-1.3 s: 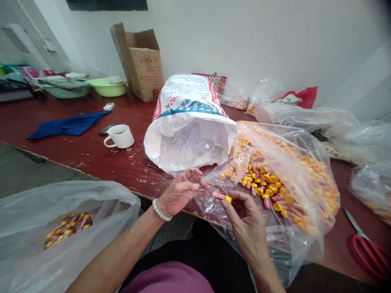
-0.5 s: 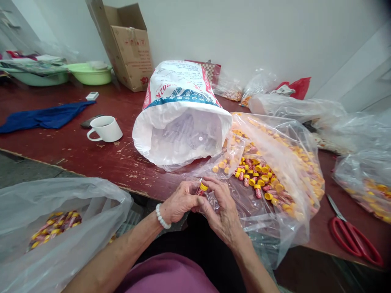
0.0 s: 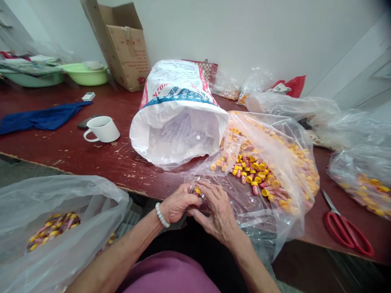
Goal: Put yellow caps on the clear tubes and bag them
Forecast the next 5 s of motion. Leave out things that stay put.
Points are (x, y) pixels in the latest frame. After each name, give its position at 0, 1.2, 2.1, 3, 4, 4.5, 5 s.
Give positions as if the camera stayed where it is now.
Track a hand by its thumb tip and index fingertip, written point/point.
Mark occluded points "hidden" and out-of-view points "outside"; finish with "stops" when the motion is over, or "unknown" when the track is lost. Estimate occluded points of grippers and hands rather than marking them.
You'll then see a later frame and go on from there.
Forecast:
yellow cap with red patterned stem: (197, 191) (204, 187) (201, 195) (198, 197) (94, 205) hidden hidden
yellow cap with red patterned stem: hidden hidden (218, 193) (217, 196) (120, 190) hidden hidden
clear plastic tubes: (192, 194) (207, 196) (205, 204) (207, 210) (109, 207) hidden hidden
left hand: (213, 201)/(213, 196) (224, 193)/(220, 187) (227, 205)/(225, 203) (223, 207)/(220, 212) (134, 198)/(136, 181) unknown
right hand: (198, 208)/(201, 185) (256, 178)/(260, 180) (226, 200)/(227, 190) (203, 225)/(222, 191) (201, 207)/(219, 177) (239, 181)/(245, 173) (239, 176)/(242, 174)

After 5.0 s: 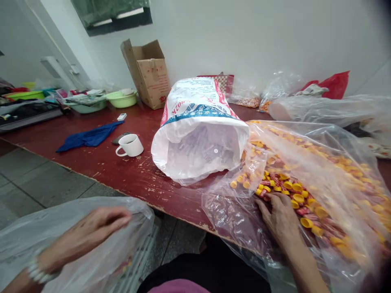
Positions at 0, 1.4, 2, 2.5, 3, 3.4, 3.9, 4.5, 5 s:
yellow cap with red patterned stem: hidden hidden hidden (270, 205) (280, 207) (236, 203) (227, 215) (221, 218) (221, 208)
clear plastic tubes: hidden hidden hidden hidden (189, 157) (213, 196) (206, 218) (213, 232) (214, 217)
right hand: (266, 197)/(270, 195) (277, 202)/(281, 196) (279, 204)/(282, 194) (275, 203)/(277, 199) (283, 202)/(289, 198) (242, 204)/(246, 192) (236, 221)/(239, 207) (215, 250)/(223, 208) (269, 189)/(269, 193)

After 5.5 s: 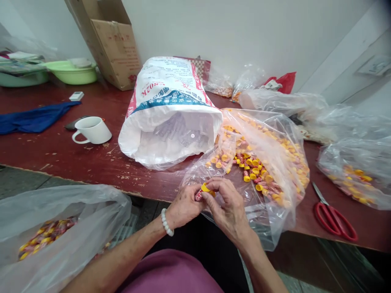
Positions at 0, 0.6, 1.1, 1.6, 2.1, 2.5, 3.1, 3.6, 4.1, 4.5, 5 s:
yellow cap with red patterned stem: (203, 190) (193, 195) (186, 197) hidden hidden hidden hidden hidden hidden hidden hidden
yellow cap with red patterned stem: hidden hidden hidden hidden hidden hidden hidden hidden (238, 179) (202, 179) (195, 188)
clear plastic tubes: hidden hidden hidden hidden hidden hidden hidden hidden (161, 149) (188, 182) (190, 192)
left hand: (214, 200)/(214, 200) (213, 210)/(216, 197) (208, 213)/(208, 203) unknown
right hand: (212, 192)/(210, 190) (194, 215)/(192, 190) (187, 220)/(192, 192) unknown

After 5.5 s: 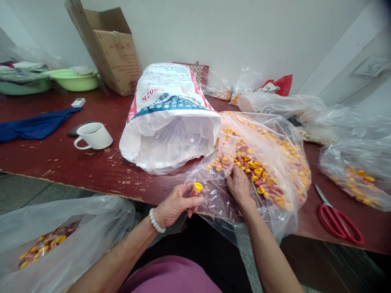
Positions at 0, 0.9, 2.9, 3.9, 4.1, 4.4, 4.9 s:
yellow cap with red patterned stem: hidden hidden hidden hidden (234, 179) (239, 178) (192, 189)
clear plastic tubes: hidden hidden hidden hidden hidden (163, 143) (181, 193)
left hand: (210, 198)/(211, 191) (217, 211)/(212, 206) (125, 199)/(133, 194) (178, 142)/(186, 143) (178, 142)/(185, 142) (173, 144)/(174, 139) (200, 199)/(204, 189)
right hand: (234, 171)/(235, 171) (223, 208)/(209, 193) (234, 176)/(234, 174) (236, 177)/(235, 175) (236, 177)/(241, 172) (242, 179)/(245, 173) (202, 195)/(199, 179)

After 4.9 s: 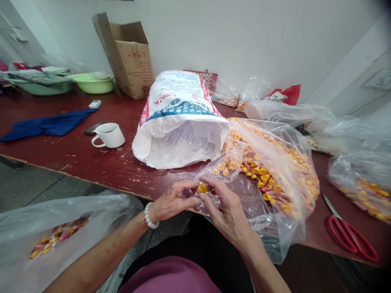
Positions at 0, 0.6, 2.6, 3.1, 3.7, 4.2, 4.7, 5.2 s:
yellow cap with red patterned stem: hidden hidden hidden hidden hidden hidden (242, 181) (207, 184)
clear plastic tubes: hidden hidden hidden hidden hidden hidden (175, 158) (191, 193)
left hand: (209, 200)/(211, 190) (206, 191)/(206, 188) unknown
right hand: (211, 195)/(209, 180) (258, 176)/(252, 170) unknown

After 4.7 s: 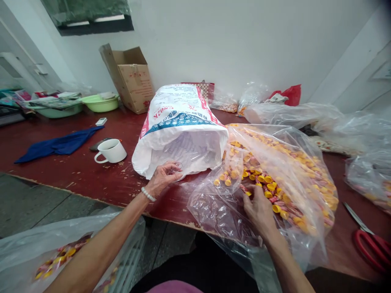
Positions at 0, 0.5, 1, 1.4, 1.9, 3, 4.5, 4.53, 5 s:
yellow cap with red patterned stem: (247, 192) (205, 199) (199, 205) (196, 202) (196, 194) (187, 210) (181, 208) (179, 207) (190, 149)
clear plastic tubes: (173, 170) (189, 209) (199, 215) (192, 216) (193, 206) (187, 217) (185, 216) (184, 214) hidden
yellow cap with red patterned stem: hidden hidden hidden hidden hidden hidden (190, 203) (189, 201) (194, 148)
left hand: (189, 174)/(188, 172) (200, 224)/(201, 217) (205, 239)/(207, 231) (212, 236)/(212, 229) (199, 207)/(207, 204) (209, 212)/(211, 201) (205, 209)/(202, 208) (203, 208)/(201, 205) (198, 150)/(199, 148)
right hand: (252, 191)/(251, 188) (214, 201)/(211, 186) (218, 219)/(204, 203) (204, 223)/(197, 205) (227, 210)/(232, 201) (237, 180)/(240, 178) (227, 177)/(229, 174) (228, 177)/(229, 173) (253, 200)/(246, 198)

